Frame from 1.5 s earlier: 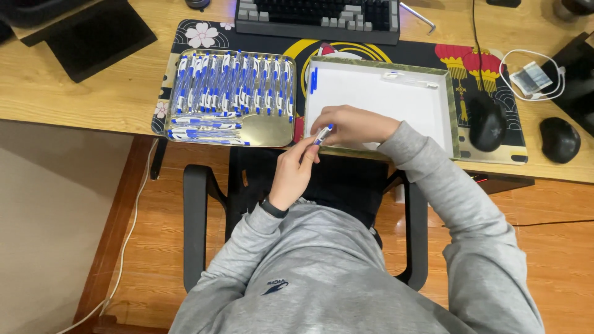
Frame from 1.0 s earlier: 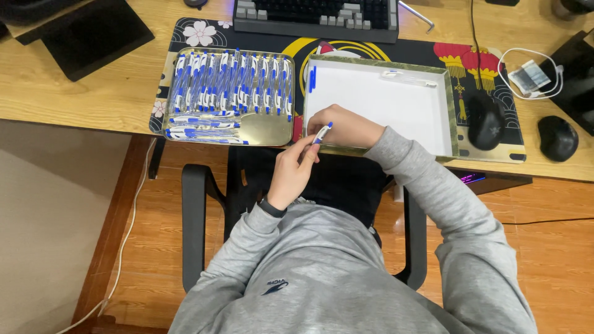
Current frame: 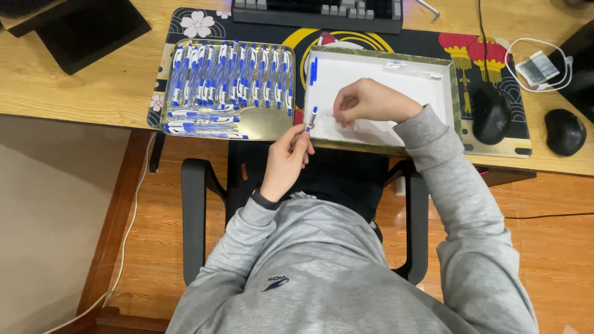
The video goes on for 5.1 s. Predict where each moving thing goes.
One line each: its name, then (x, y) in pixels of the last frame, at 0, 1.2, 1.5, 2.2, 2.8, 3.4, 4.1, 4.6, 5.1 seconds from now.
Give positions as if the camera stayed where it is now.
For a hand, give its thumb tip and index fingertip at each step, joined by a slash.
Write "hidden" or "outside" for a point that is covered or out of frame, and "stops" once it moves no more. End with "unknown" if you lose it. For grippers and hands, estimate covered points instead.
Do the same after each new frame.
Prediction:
clear pen barrel with white clip: (417, 74) (417, 74) (417, 74) (417, 74) (405, 87) (396, 96) (378, 130) (388, 131) (377, 135)
tiny pen spring: hidden (370, 115) (373, 114) (333, 145) hidden hidden (330, 155) (335, 150) hidden
left hand: (304, 134)/(312, 127) (290, 134)/(282, 126) (289, 135)/(283, 131) (331, 149)/(332, 143) (331, 148)/(331, 146) (331, 150)/(333, 149) (325, 153)/(327, 165) (332, 154)/(335, 147) (326, 151)/(329, 145)
right hand: (337, 122)/(338, 119) (380, 120)/(372, 111) (382, 119)/(375, 110) (340, 148)/(332, 140) (415, 93)/(416, 82) (409, 101)/(414, 98) (358, 146)/(361, 131) (362, 138)/(365, 131) (355, 140)/(355, 134)

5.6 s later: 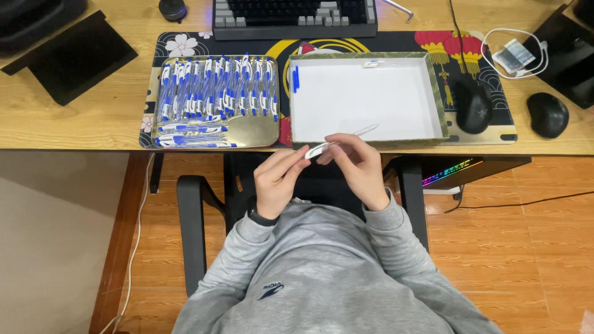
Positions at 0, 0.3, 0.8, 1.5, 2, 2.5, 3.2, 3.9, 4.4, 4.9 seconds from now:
clear pen barrel with white clip: (342, 141) (313, 171) (310, 165) (298, 147) (296, 148) (296, 147) (305, 154) (304, 155) (302, 161) (308, 169)
thin blue ink refill: hidden hidden hidden hidden hidden hidden (398, 116) (384, 122) (374, 150) (362, 170)
left hand: (307, 159)/(308, 147) (305, 184)/(303, 172) (316, 165)/(315, 154) (308, 146)/(310, 138) (306, 146)/(310, 137) (307, 146)/(311, 138) (316, 155)/(314, 145) (316, 155)/(321, 138) (319, 157)/(322, 148) (329, 168)/(331, 159)
right hand: (330, 147)/(324, 138) (310, 180)/(299, 170) (310, 177)/(305, 182) (399, 137)/(398, 133) (401, 145)/(401, 138) (406, 144)/(401, 140) (407, 122)/(399, 114) (391, 154)/(374, 117) (395, 181)/(371, 159) (398, 186)/(357, 177)

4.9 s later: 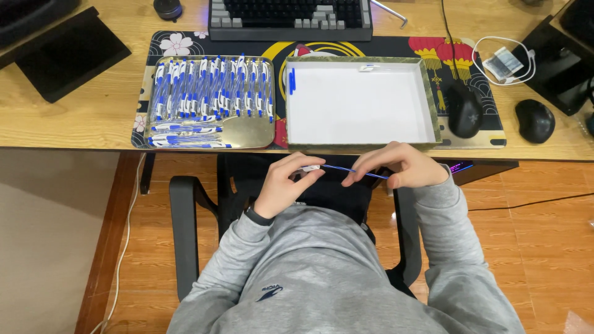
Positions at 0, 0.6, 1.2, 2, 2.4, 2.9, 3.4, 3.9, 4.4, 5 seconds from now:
clear pen barrel with white clip: (302, 171) (301, 169) (300, 154) (279, 142) (277, 140) (284, 149) (297, 160) (299, 169) (293, 169) (292, 168)
thin blue ink refill: (355, 172) (349, 169) (336, 147) hidden hidden hidden hidden hidden hidden hidden
blue pen plunger: (293, 79) (293, 79) (293, 79) (293, 79) (309, 87) (327, 97) (379, 138) (331, 152) (320, 154) (316, 156)
left hand: (323, 170)/(325, 161) (320, 168)/(323, 159) (308, 158)/(304, 149) (286, 144)/(274, 121) (285, 143)/(275, 122) (295, 150)/(291, 138) (307, 162)/(307, 145) (317, 165)/(320, 156) (310, 162)/(315, 155) (309, 162)/(311, 154)
right hand: (391, 188)/(351, 179) (382, 174)/(345, 174) (366, 139)/(340, 148) (307, 99)/(302, 88) (306, 90)/(304, 90) (333, 105)/(327, 95) (385, 136)/(388, 132) (336, 149)/(338, 137) (326, 154)/(326, 143) (323, 153)/(323, 146)

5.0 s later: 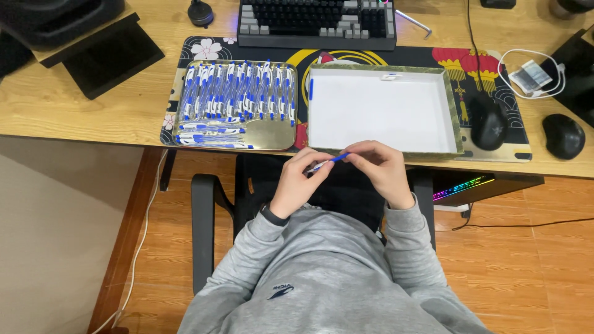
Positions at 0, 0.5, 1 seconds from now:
clear pen barrel with white clip: (315, 169) (318, 169) (327, 150)
blue pen plunger: (339, 158) (337, 161) (363, 145)
left hand: (332, 164)/(334, 156) (336, 166)/(338, 155) (318, 157)/(317, 144)
right hand: (345, 156)/(345, 149) (341, 163)/(341, 157) (366, 144)/(365, 142)

